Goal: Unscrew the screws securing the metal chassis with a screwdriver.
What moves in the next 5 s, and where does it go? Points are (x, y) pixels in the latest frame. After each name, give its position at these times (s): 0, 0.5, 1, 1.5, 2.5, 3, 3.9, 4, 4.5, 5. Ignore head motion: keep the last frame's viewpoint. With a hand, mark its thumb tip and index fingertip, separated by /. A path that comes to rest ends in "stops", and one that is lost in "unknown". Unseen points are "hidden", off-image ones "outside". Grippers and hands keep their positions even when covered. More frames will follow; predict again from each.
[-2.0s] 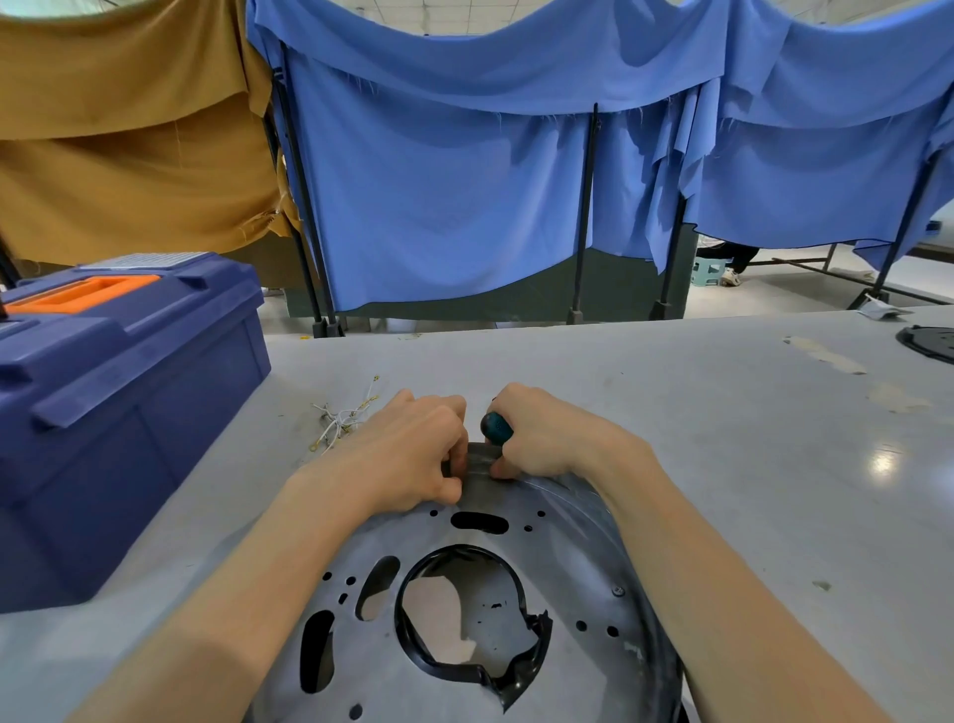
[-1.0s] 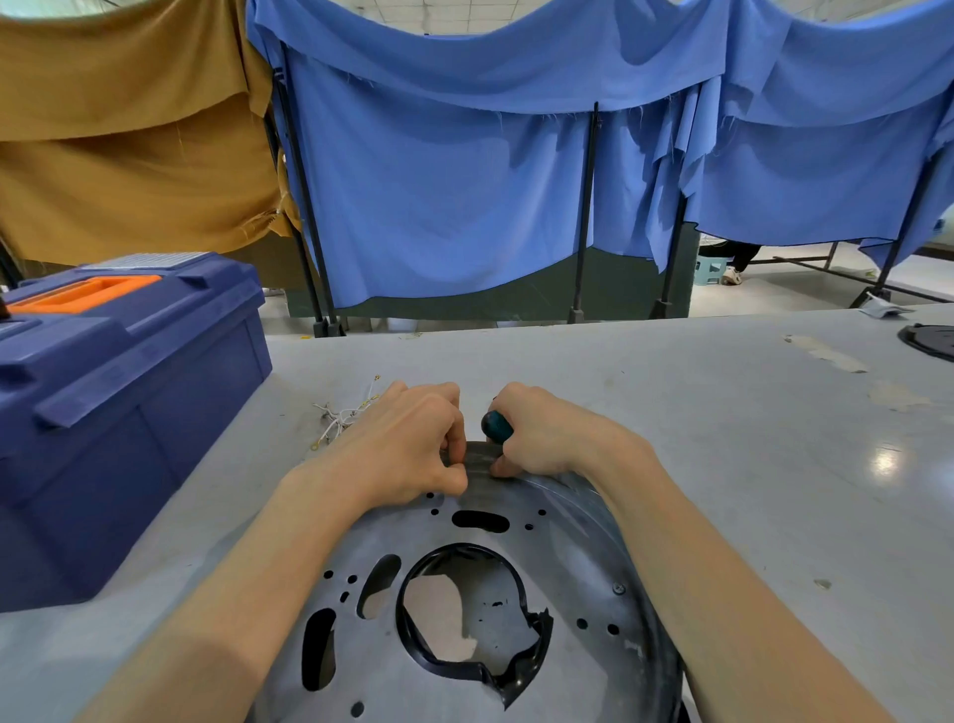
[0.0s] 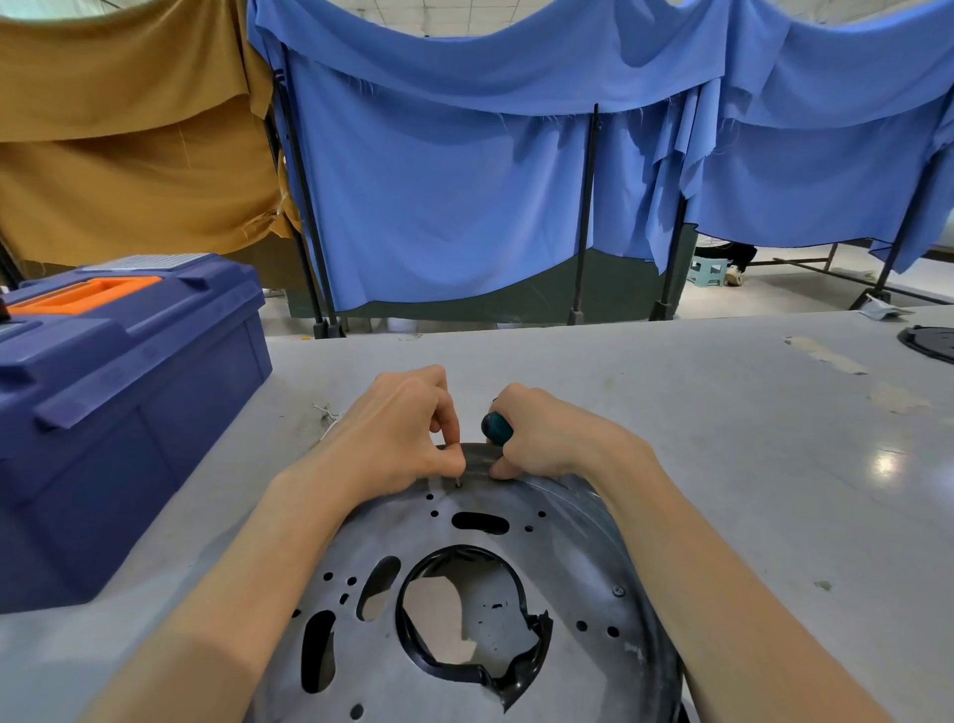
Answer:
teal-handled screwdriver: (498, 428) (498, 428) (499, 428) (536, 377) (638, 469) (638, 440) (619, 460) (619, 460) (621, 443) (619, 418)
round metal chassis: (465, 604) (465, 604) (464, 604) (464, 604) (461, 605) (453, 608) (416, 590) (417, 590) (417, 590) (455, 582)
long metal screw: (458, 482) (458, 477) (467, 456) hidden hidden hidden (597, 500) (597, 498) (596, 491) hidden
left hand: (463, 454)/(459, 449) (464, 447)/(459, 443) (464, 429)/(465, 429) (483, 402)/(488, 385) (483, 453)/(500, 445) (472, 455)/(478, 468) (405, 447)/(417, 452) (406, 447)/(418, 449) (408, 442)/(418, 448) (464, 429)/(468, 433)
right hand: (491, 469)/(500, 443) (492, 470)/(505, 439) (482, 462)/(505, 446) (507, 404)/(526, 408) (618, 479)/(622, 469) (542, 469)/(589, 470) (594, 490)/(604, 460) (597, 484)/(605, 460) (533, 487)/(556, 476) (540, 458)/(558, 448)

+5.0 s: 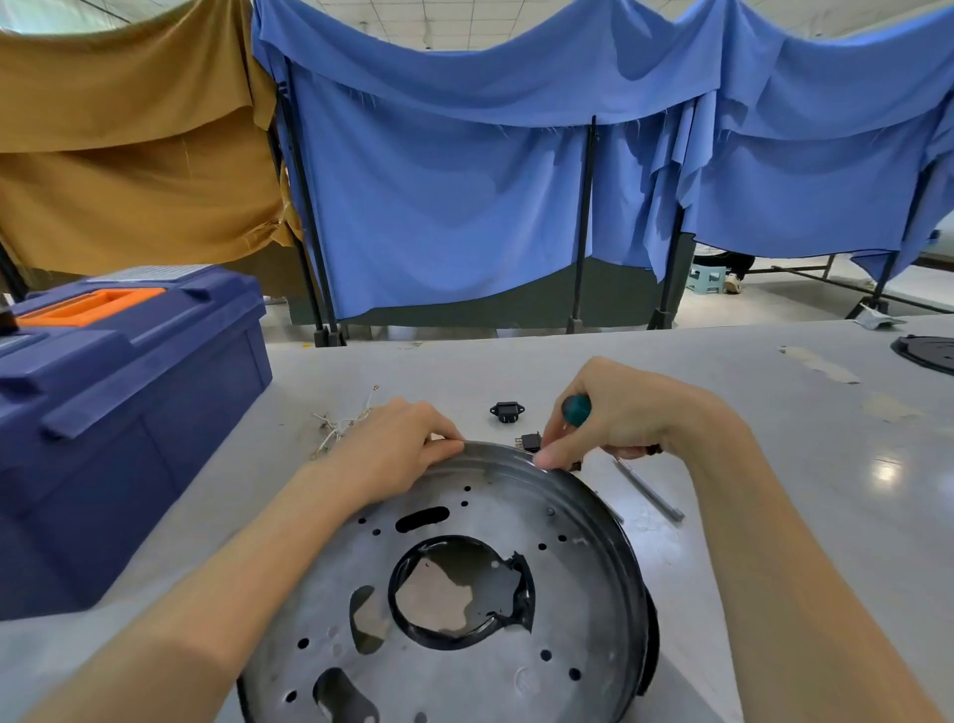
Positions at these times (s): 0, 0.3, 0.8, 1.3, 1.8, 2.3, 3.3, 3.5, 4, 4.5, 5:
teal-handled screwdriver: (611, 428) (562, 425) (550, 422) (557, 347) (514, 396) (514, 397) (485, 390) (489, 387) (474, 390) stops
round metal chassis: (450, 589) (463, 598) (466, 609) (462, 607) (464, 615) stops
left hand: (460, 438)/(464, 442) (459, 455)/(464, 438) (465, 459)/(473, 457) (473, 459)/(477, 470) (476, 444)/(435, 468) (476, 444)/(438, 471) (487, 405)/(501, 392) (486, 404)/(502, 405) (488, 418)/(473, 410) (479, 404)/(493, 413) (498, 413)/(469, 418)
right hand: (534, 467)/(552, 457) (542, 471)/(533, 462) (522, 466)/(523, 459) (547, 266)/(531, 316) (497, 331)/(513, 386) (499, 337)/(512, 383) (456, 325)/(488, 355) (448, 346)/(496, 325) (459, 360)/(461, 328) (485, 357)/(457, 333) (452, 358)/(440, 318)

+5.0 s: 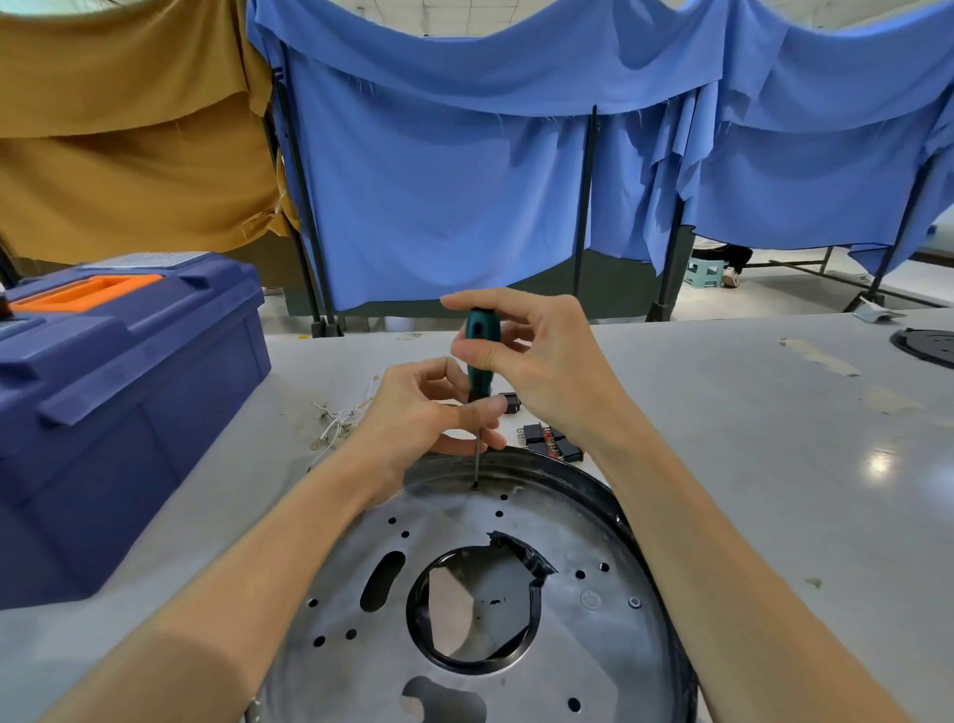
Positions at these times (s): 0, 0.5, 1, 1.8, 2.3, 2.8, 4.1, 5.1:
left hand: (504, 403)/(473, 407) (485, 398)/(499, 402) (483, 383)/(498, 395) (496, 385)/(501, 387) (480, 381)/(499, 378) (485, 387)/(492, 396) (486, 391)/(498, 399) (498, 407)/(473, 408)
right hand: (458, 346)/(445, 306) (446, 339)/(445, 310) (469, 328)/(455, 317) (490, 340)/(452, 294) (487, 342)/(458, 297) (479, 335)/(452, 312) (473, 340)/(446, 310) (441, 343)/(440, 323)

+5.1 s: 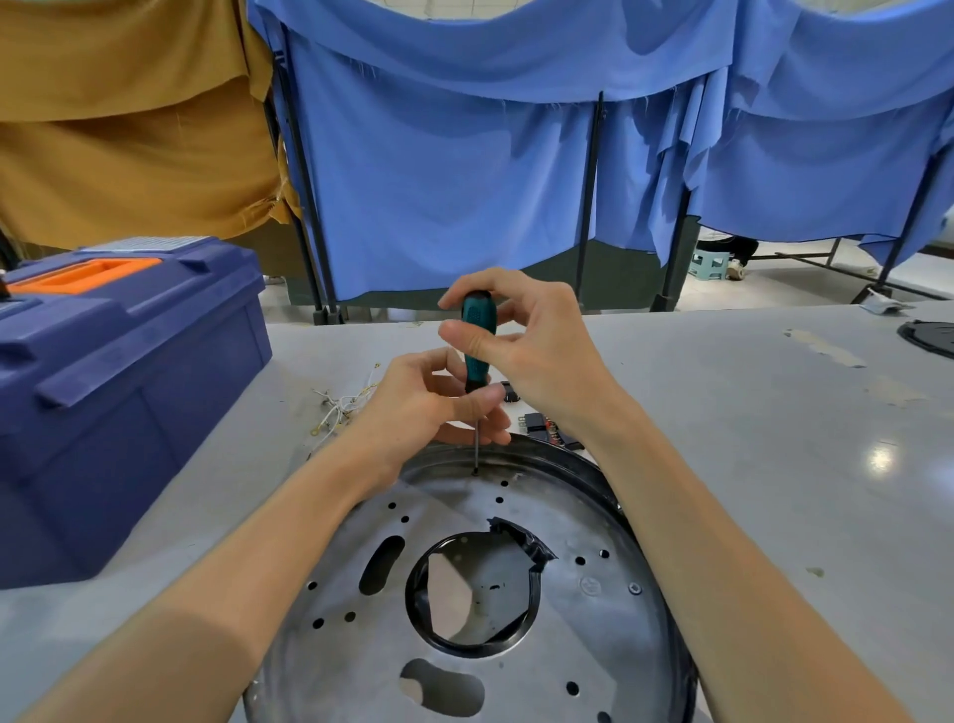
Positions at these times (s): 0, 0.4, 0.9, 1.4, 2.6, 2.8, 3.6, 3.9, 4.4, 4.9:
left hand: (499, 393)/(474, 394) (494, 391)/(485, 388) (494, 380)/(499, 374) (486, 375)/(501, 375) (485, 372)/(493, 382) (486, 382)/(486, 389) (488, 387)/(486, 386) (479, 375)/(493, 381) (482, 378)/(491, 385) (492, 387)/(482, 390)
right hand: (441, 326)/(441, 306) (445, 323)/(438, 302) (450, 324)/(443, 286) (472, 320)/(458, 270) (457, 319)/(446, 262) (447, 324)/(440, 296) (452, 320)/(443, 290) (465, 321)/(454, 271) (472, 322)/(447, 288) (446, 324)/(440, 296)

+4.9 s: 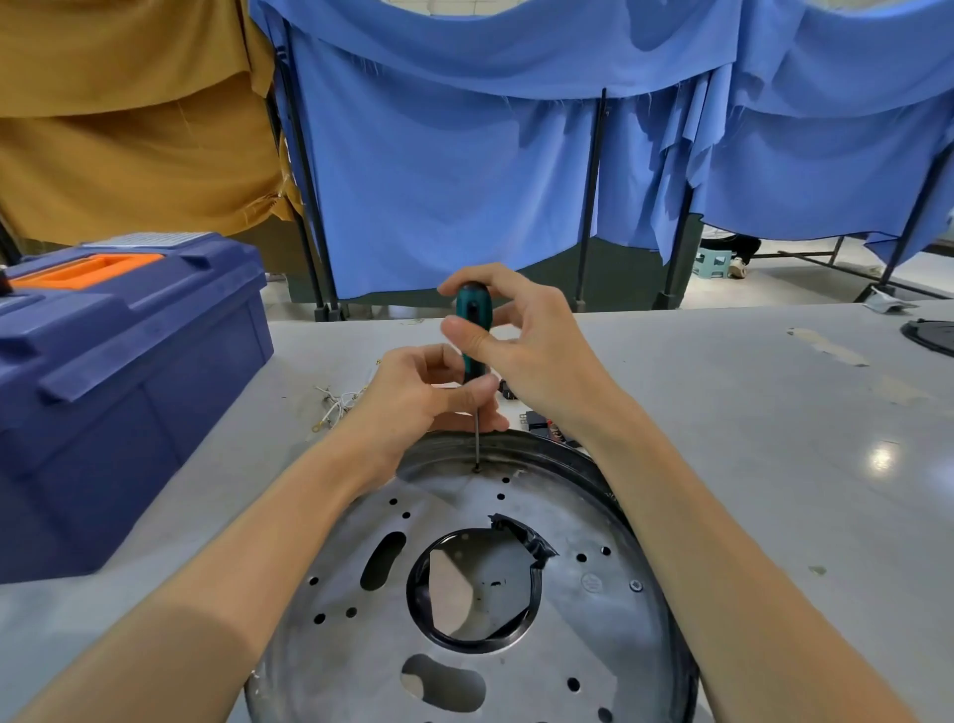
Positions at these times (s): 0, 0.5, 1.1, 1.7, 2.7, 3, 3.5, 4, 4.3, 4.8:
left hand: (494, 384)/(484, 387) (497, 385)/(482, 387) (482, 370)/(498, 376) (494, 385)/(485, 383) (481, 369)/(491, 375) (477, 364)/(497, 375) (490, 374)/(490, 372) (486, 363)/(504, 375) (493, 370)/(492, 363) (484, 361)/(502, 375)
right hand: (449, 321)/(443, 293) (444, 322)/(441, 293) (473, 316)/(452, 274) (444, 323)/(445, 290) (470, 313)/(461, 279) (478, 318)/(469, 264) (455, 314)/(458, 285) (462, 315)/(468, 262) (456, 316)/(456, 279) (475, 315)/(463, 270)

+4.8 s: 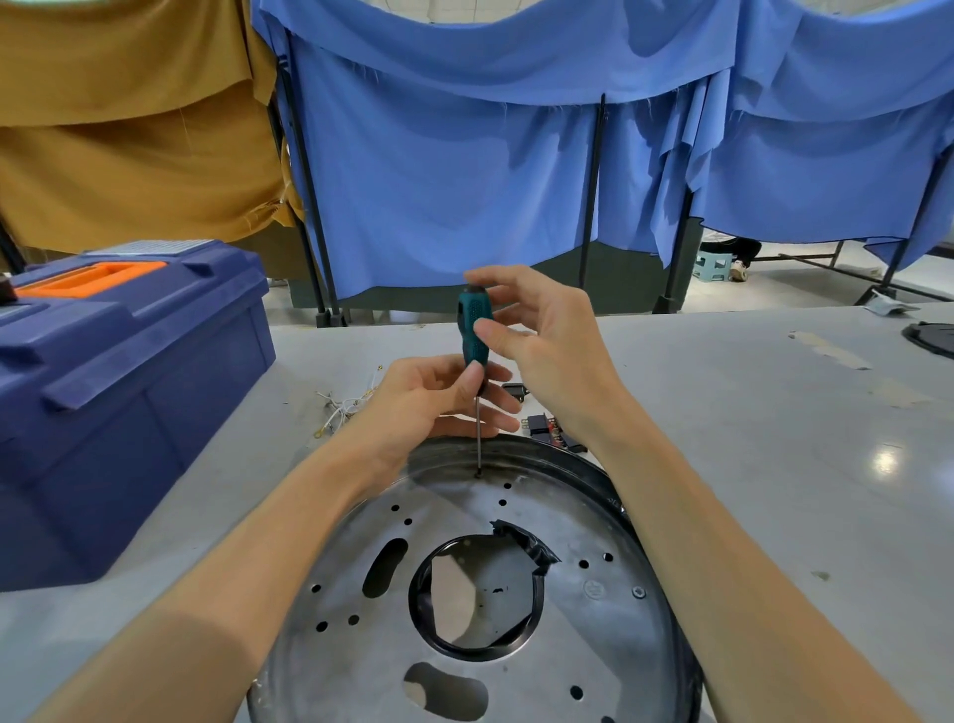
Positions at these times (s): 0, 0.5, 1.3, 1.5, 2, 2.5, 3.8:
left hand: (485, 367)/(503, 381) (495, 379)/(494, 375) (487, 370)/(495, 377) (494, 386)/(488, 380) (488, 376)/(504, 377) (487, 371)/(500, 380) (487, 383)/(487, 380)
right hand: (476, 322)/(464, 277) (453, 321)/(456, 289) (467, 315)/(467, 278) (454, 307)/(457, 296) (459, 324)/(461, 284) (447, 330)/(468, 292) (457, 316)/(460, 288)

